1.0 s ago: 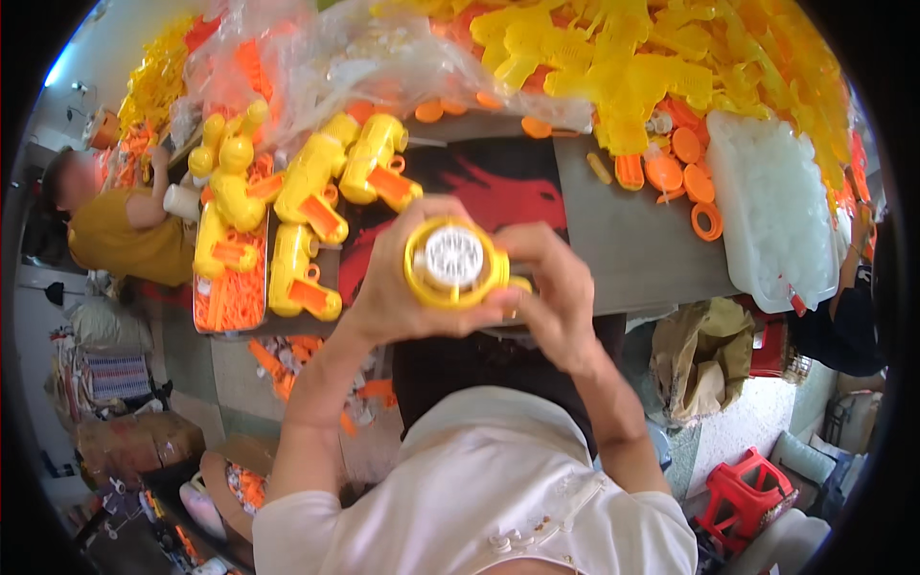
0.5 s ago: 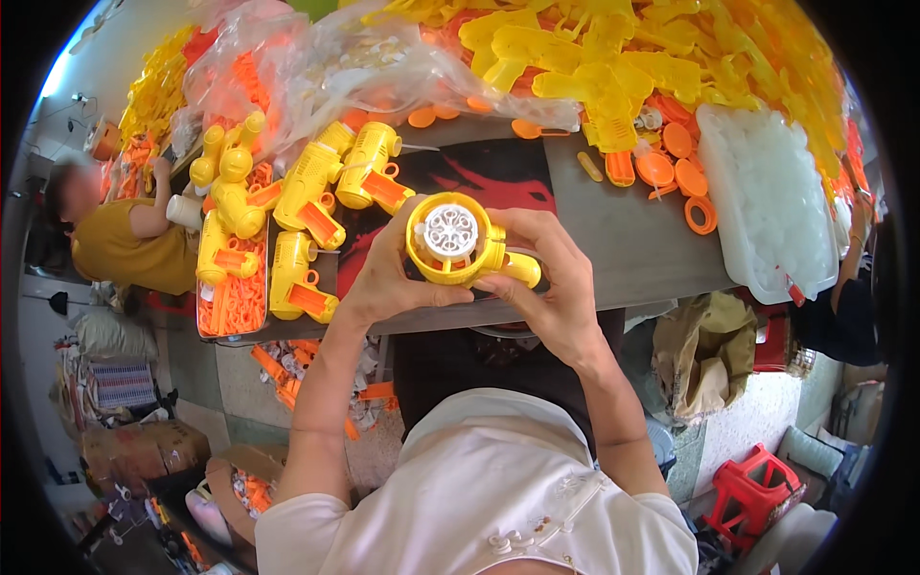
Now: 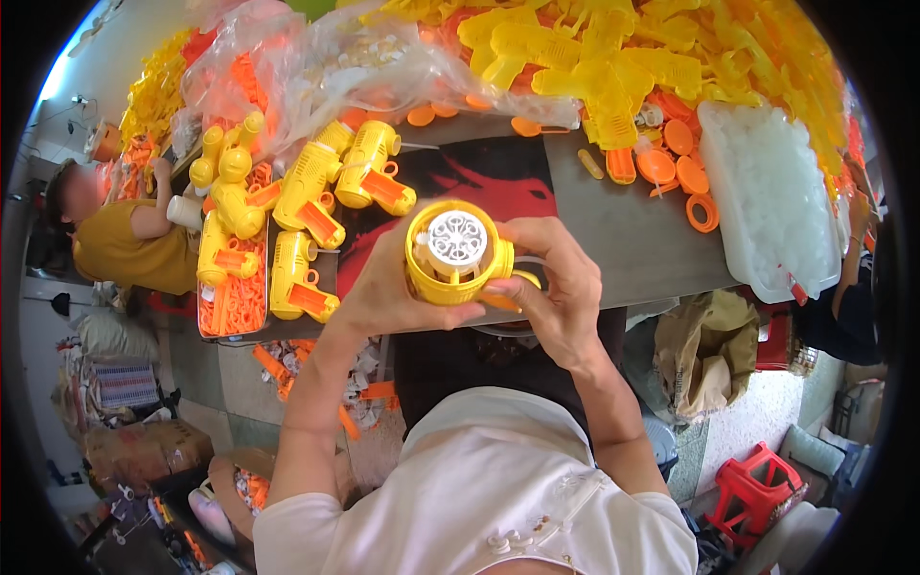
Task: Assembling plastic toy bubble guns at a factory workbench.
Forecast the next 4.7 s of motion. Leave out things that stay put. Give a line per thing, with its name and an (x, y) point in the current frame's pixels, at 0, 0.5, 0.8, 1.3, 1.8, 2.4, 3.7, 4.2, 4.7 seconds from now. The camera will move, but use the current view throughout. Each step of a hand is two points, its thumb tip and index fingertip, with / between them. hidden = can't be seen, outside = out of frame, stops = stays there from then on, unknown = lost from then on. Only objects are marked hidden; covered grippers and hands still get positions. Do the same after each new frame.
yellow toy bubble gun: (457, 259) (473, 249) (430, 242) (408, 231) (398, 244) (374, 241) (478, 213) (476, 204) (480, 261)
orange plastic nozzle ring: (701, 213) (701, 213) (701, 213) (701, 213) (701, 213) (574, 231) (499, 188) (497, 176) (520, 237)
left hand: (479, 317)/(464, 211) (496, 299)/(477, 193) (448, 262)/(436, 196) (403, 239)/(412, 171) (384, 251)/(400, 190) (398, 267)/(368, 201) (498, 243)/(485, 171) (496, 238)/(485, 161) (486, 291)/(519, 238)
right hand: (482, 284)/(493, 233) (494, 270)/(502, 224) (498, 280)/(518, 197) (476, 301)/(490, 254) (567, 273)/(579, 238) (595, 228)/(586, 231) (502, 193)/(504, 156) (502, 185)/(506, 157) (487, 196)/(465, 211)

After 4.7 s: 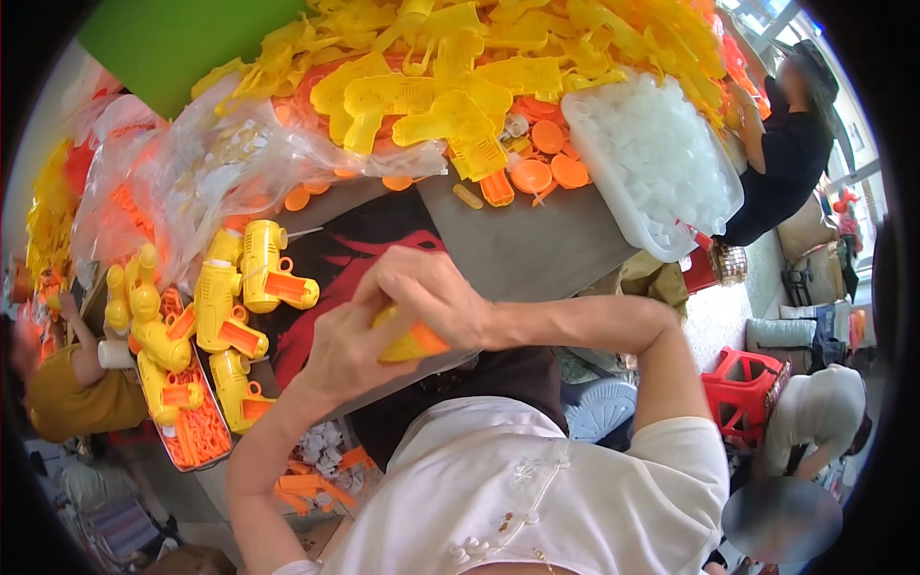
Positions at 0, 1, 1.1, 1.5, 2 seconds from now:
yellow toy bubble gun: (398, 335) (359, 354) (364, 328) (368, 276) (357, 287)
orange plastic nozzle ring: (428, 339) (322, 314) (326, 291) (321, 258) (303, 277)
small orange plastic part: hidden (550, 208) (564, 197) (389, 307) hidden
left hand: (412, 351)/(425, 302) (306, 333)/(345, 298) (312, 316)/(355, 279) (344, 272)/(340, 244) (390, 288)/(332, 260)
right hand: (384, 283)/(369, 296) (555, 215)/(559, 205) (563, 214)/(566, 202) (403, 320)/(401, 301) (388, 313)/(382, 263)

